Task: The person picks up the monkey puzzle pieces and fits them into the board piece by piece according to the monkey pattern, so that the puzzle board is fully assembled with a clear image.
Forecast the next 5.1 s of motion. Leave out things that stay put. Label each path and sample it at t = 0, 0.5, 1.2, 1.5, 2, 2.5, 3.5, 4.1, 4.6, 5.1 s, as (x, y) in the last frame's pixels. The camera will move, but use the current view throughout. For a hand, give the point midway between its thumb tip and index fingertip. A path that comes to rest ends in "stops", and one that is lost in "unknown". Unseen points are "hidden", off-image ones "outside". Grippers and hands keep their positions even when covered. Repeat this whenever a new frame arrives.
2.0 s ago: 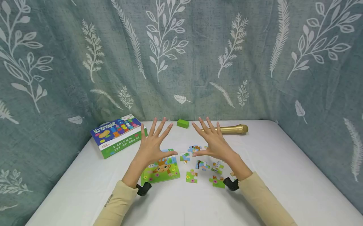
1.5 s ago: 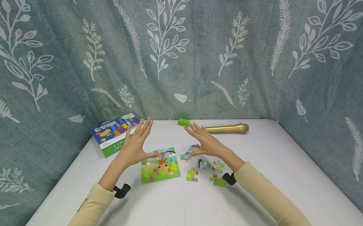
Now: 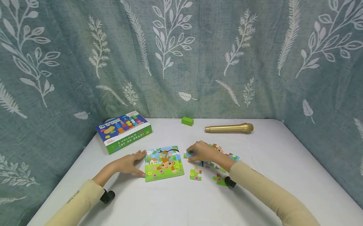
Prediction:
blue puzzle piece with green leaves: (188, 154) (183, 154) (162, 155) (159, 155) (154, 154) stops
blue puzzle piece with monkey tail: (199, 147) (199, 147) (199, 147) (199, 147) (199, 147) (199, 147) (199, 147) (199, 147) (199, 146) (191, 144)
right hand: (192, 155) (186, 154) (167, 160) (163, 159) (157, 157) (156, 156) (188, 147) (205, 145) (205, 145) (198, 144)

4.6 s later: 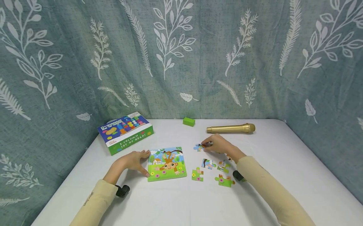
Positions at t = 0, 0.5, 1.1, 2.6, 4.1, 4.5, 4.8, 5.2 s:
blue puzzle piece with monkey tail: (200, 147) (192, 145) (176, 151) (166, 153) stops
right hand: (206, 146) (199, 144) (183, 150) (172, 154) (172, 154) (176, 151) (181, 149) (195, 146)

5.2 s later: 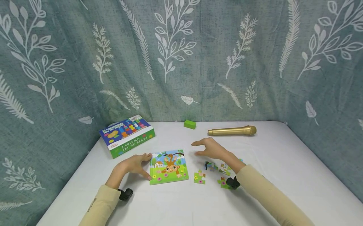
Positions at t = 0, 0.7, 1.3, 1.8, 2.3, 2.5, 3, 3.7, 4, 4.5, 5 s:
blue puzzle piece with dark branch: (209, 166) (209, 166) (209, 166) (209, 166) (209, 166) (209, 166) (209, 165) (202, 159) (192, 157) (182, 155) (178, 155)
right hand: (197, 148) (220, 152) (236, 158) (240, 158) (225, 162) (220, 164) (212, 164) (205, 157) (195, 155) (185, 154) (180, 153)

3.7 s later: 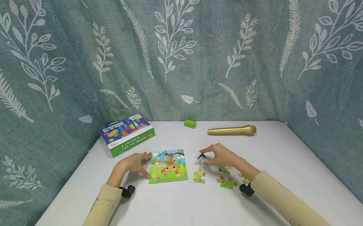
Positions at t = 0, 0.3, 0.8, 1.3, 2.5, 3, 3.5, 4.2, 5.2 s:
blue puzzle piece with dark branch: (202, 158) (191, 156) (182, 155) (178, 154) stops
right hand: (204, 156) (195, 154) (185, 153) (180, 153) (180, 157) (181, 155) (192, 153) (213, 156) (227, 166)

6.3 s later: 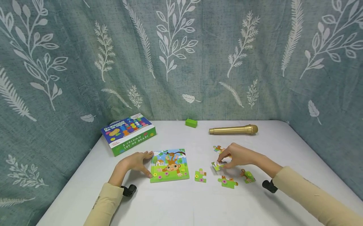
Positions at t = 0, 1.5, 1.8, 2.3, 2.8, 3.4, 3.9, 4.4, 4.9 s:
puzzle piece with house and fence: (217, 166) (171, 161) (165, 162) (159, 165) stops
right hand: (223, 163) (179, 160) (173, 162) (166, 163) (164, 164) (165, 164) (169, 157) (179, 156) (195, 151)

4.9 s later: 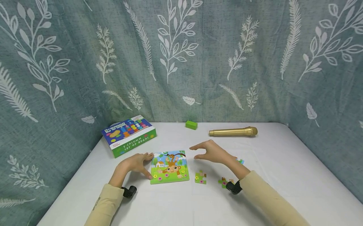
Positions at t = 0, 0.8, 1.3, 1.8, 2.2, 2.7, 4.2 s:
puzzle piece with orange monkey body: (220, 152) (220, 152) (220, 152) (220, 151) (220, 151) (220, 150) (197, 149)
right hand: (195, 152) (219, 149) (224, 151) (224, 149) (223, 150) (224, 149) (202, 150)

